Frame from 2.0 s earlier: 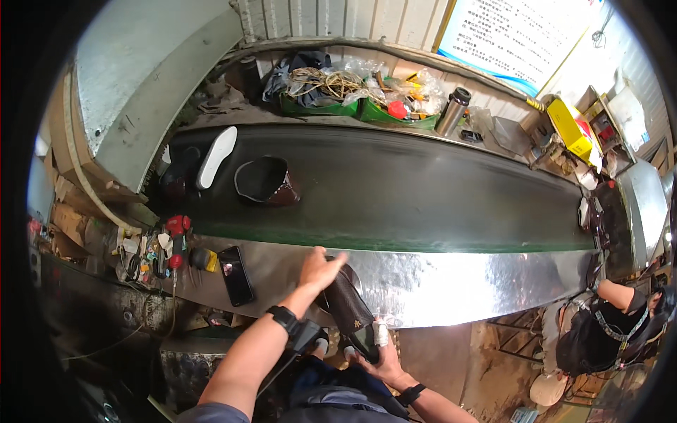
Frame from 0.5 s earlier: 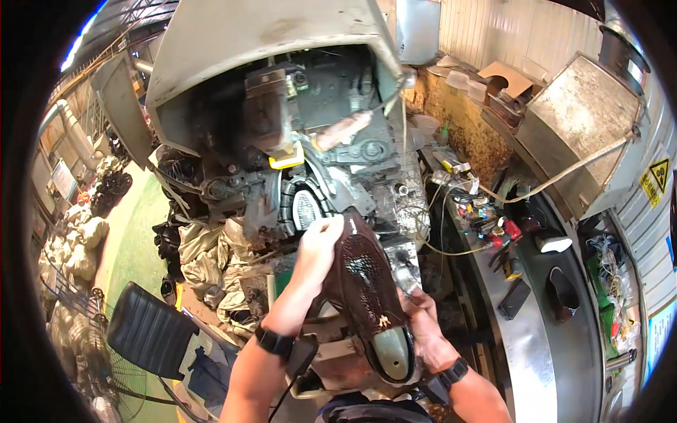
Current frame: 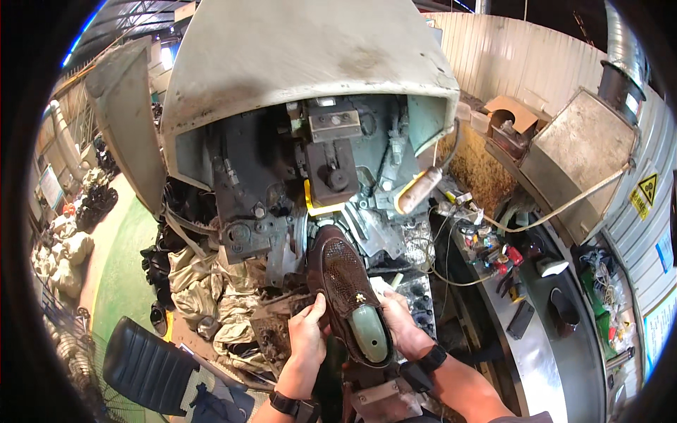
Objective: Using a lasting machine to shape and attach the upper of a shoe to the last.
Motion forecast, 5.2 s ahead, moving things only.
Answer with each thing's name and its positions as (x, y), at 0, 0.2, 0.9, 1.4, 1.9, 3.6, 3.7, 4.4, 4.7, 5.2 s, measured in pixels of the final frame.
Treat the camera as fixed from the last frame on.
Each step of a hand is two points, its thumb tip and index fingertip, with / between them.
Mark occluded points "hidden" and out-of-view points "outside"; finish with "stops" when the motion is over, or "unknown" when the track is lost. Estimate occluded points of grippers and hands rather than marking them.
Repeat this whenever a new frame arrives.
brown patterned shoe on a green last: (349, 294) (344, 281) (345, 279) (345, 279) (355, 284) stops
brown lasted shoe with white insole: hidden hidden hidden hidden hidden (469, 368) (485, 370) outside stops
glossy brown leather shoe upper: (564, 311) (564, 311) (564, 311) (564, 311) (564, 311) (564, 311) (564, 311) (564, 311) (584, 333) (585, 355)
left hand: (320, 296)/(330, 301) (318, 290)/(327, 295) (320, 292)/(329, 298) (320, 291)/(330, 293) (343, 326)/(345, 324) (446, 365)/(449, 357) (465, 368)/(468, 362) (480, 377)/(477, 368) (495, 368)/(491, 362) (559, 320)/(559, 310)
right hand: (369, 292)/(367, 288) (366, 281)/(367, 280) (368, 281)/(365, 277) (368, 278)/(363, 278) (389, 288)/(386, 292) (543, 381)/(548, 365) (556, 381)/(561, 369) (570, 378)/(568, 381) (580, 360)/(573, 361) (562, 411)/(558, 407)

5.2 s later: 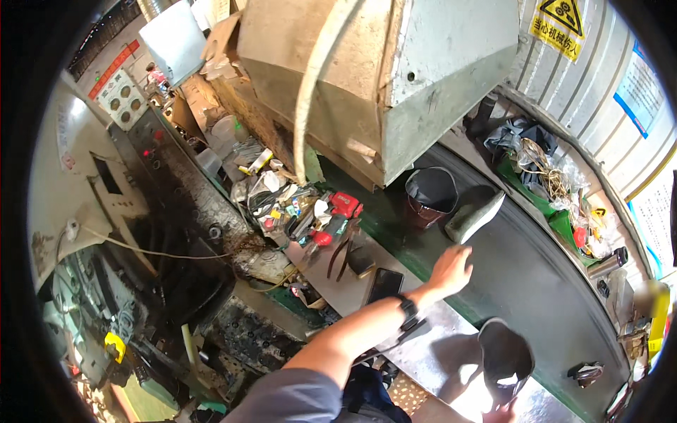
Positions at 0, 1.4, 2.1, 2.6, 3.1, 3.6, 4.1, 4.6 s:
brown patterned shoe on a green last: (143, 379) (143, 379) (143, 379) (143, 379) (143, 379) (121, 349) (181, 392) hidden
glossy brown leather shoe upper: (505, 362) (489, 389) (443, 374) (446, 375) (415, 385) (249, 373) (193, 364) (178, 335)
green shoe last with white insole: (475, 215) (451, 372) (446, 411) (445, 404) outside (287, 422) (225, 411) (195, 369)
left hand: (471, 266)/(467, 249) (470, 365)/(472, 366) (455, 326)/(450, 325) (466, 340)/(452, 323) (414, 348)/(400, 345) (148, 348)/(134, 354) (195, 402)/(170, 382) (141, 363)/(146, 356)
right hand: (514, 395)/(510, 385) outside/(495, 412) (435, 418)/(468, 400) (431, 417)/(455, 397) (437, 390)/(438, 381) (242, 389)/(239, 382) (168, 379)/(174, 374) (159, 348)/(158, 347)

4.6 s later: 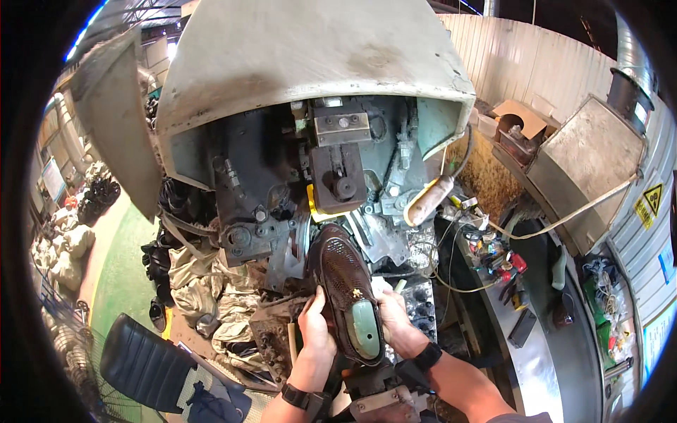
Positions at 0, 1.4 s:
glossy brown leather shoe upper: (345, 286) (334, 305)
green shoe last with white insole: (363, 326) (347, 353)
left hand: (320, 288)/(333, 284) (281, 347)/(262, 335)
right hand: (371, 286)/(367, 284) (448, 300)/(444, 303)

